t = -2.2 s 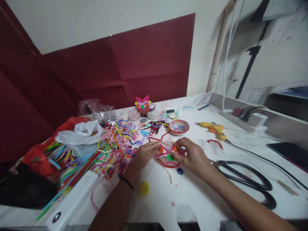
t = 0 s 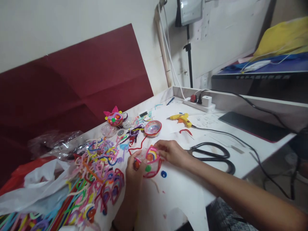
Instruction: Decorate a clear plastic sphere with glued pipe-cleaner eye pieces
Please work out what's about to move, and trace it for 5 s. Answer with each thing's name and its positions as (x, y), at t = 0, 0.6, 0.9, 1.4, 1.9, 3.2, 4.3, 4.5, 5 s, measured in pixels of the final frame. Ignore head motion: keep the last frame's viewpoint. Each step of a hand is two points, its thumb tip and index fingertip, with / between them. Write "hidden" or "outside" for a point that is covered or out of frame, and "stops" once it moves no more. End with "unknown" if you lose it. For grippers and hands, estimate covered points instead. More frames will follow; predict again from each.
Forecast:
pink pipe-cleaner eye piece with orange gem: (152, 155) (151, 156) (152, 156) (152, 156) (152, 157) (153, 184) stops
pink pipe-cleaner eye piece with orange gem: (137, 164) (137, 165) (137, 165) (138, 166) hidden (130, 167) (154, 150) (154, 149) (138, 158)
left hand: (144, 159)/(140, 152) (144, 160)/(140, 152) (143, 160)/(140, 152) (144, 161)/(141, 152) (138, 161)/(140, 153) (128, 159)/(128, 162) (147, 172)/(138, 157) (147, 171)/(140, 156) (133, 160)/(138, 166)
right hand: (157, 152)/(154, 151) (158, 153)/(154, 151) (158, 153)/(154, 151) (157, 154)/(154, 152) (155, 156)/(155, 153) (152, 173)/(151, 170) (150, 146)/(158, 145) (150, 146)/(157, 146) (134, 153)/(144, 153)

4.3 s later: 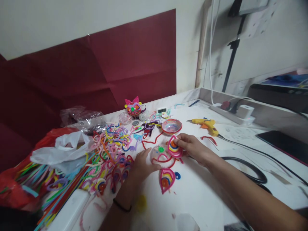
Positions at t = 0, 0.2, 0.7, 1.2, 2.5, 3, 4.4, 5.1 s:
pink pipe-cleaner eye piece with orange gem: (167, 180) (167, 180) (167, 180) (167, 180) (166, 179) (166, 179) (148, 147) (149, 147)
pink pipe-cleaner eye piece with orange gem: (174, 147) (174, 146) (156, 150) (151, 150) (183, 154) (187, 157) (174, 144) (169, 142)
left hand: (159, 166)/(152, 149) (159, 166)/(153, 149) (151, 150)/(153, 157) (148, 149)/(149, 155) (172, 186)/(162, 177) (170, 190)/(163, 165) (150, 148)/(145, 148) (151, 149)/(147, 145)
right hand: (171, 142)/(177, 143) (171, 142)/(177, 144) (155, 144)/(162, 147) (165, 156)/(167, 158) (182, 156)/(187, 159) (186, 160)/(189, 162) (175, 143)/(169, 143) (172, 138)/(168, 135)

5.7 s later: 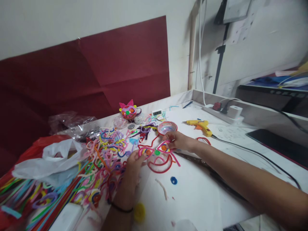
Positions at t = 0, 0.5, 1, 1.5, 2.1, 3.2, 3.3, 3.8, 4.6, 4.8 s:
pink pipe-cleaner eye piece with orange gem: (164, 148) (164, 149) (165, 149) (168, 154) stops
left hand: (148, 154)/(144, 153) (148, 155)/(144, 153) (147, 154)/(144, 150) (148, 157)/(145, 149) (151, 160)/(148, 154) (150, 159)/(153, 158) (150, 158)/(153, 157) (156, 158)/(151, 156) stops
right hand: (165, 149)/(165, 141) (166, 149)/(164, 142) (167, 150)/(165, 141) (171, 153)/(168, 145) (170, 154)/(169, 147) (171, 154)/(169, 147) (171, 154)/(169, 146) (170, 153)/(168, 145) (170, 153)/(166, 149) (169, 154)/(166, 149)

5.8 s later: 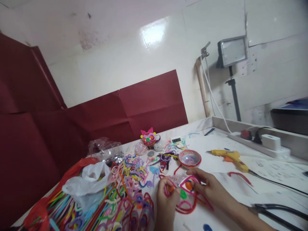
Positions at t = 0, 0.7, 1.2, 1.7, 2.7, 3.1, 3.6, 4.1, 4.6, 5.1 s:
clear plastic dome with green nose and red trim: (184, 194) (184, 194) (184, 194) (184, 194) (185, 194) (184, 195) (187, 194) (190, 194) (192, 194) (187, 195)
pink pipe-cleaner eye piece with orange gem: (190, 184) (189, 185) (195, 184) (193, 183) (188, 181) (189, 183) (193, 189) (195, 194) (199, 194) (199, 193)
left hand: (177, 190)/(172, 188) (175, 187)/(169, 177) (177, 185)/(174, 181) (178, 185)/(174, 181) (181, 188)/(171, 184) (180, 189)/(171, 183) (180, 193)/(170, 183) (183, 197)/(168, 184) unknown
right hand: (191, 182)/(187, 176) (191, 183)/(186, 175) (198, 183)/(192, 176) (198, 184)/(189, 176) (189, 179)/(186, 169) (189, 178)/(187, 176) (189, 184)/(189, 178) (197, 187)/(189, 176) (200, 186)/(190, 174) (198, 186)/(189, 173)

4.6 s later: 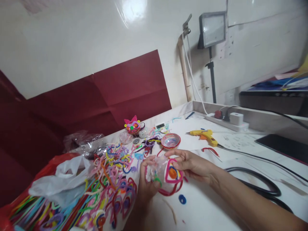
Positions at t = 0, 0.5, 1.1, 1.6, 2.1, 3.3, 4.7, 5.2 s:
pink pipe-cleaner eye piece with orange gem: (147, 170) (146, 171) (149, 175) (152, 173) (152, 174) (151, 172) (156, 174) (154, 171)
pink pipe-cleaner eye piece with orange gem: (173, 173) (173, 172) (176, 165) (179, 163) (181, 164) (175, 163) stops
right hand: (173, 166)/(167, 156) (172, 166)/(167, 156) (175, 162)/(170, 151) (176, 161)/(170, 149) (177, 162)/(170, 150) (172, 159)/(171, 153) (169, 162)/(170, 159) (172, 160)/(169, 156)

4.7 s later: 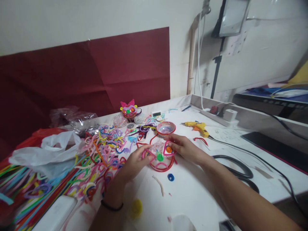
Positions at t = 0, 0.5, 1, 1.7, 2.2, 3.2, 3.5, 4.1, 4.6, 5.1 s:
left hand: (152, 156)/(152, 147) (152, 155)/(153, 146) (151, 155)/(153, 146) (152, 157)/(156, 146) (152, 157)/(157, 146) (151, 158)/(158, 148) (151, 158)/(158, 149) (150, 159)/(160, 150) (150, 157)/(158, 148) (150, 156)/(157, 148)
right hand: (165, 144)/(164, 143) (167, 143)/(163, 140) (168, 144)/(164, 141) stops

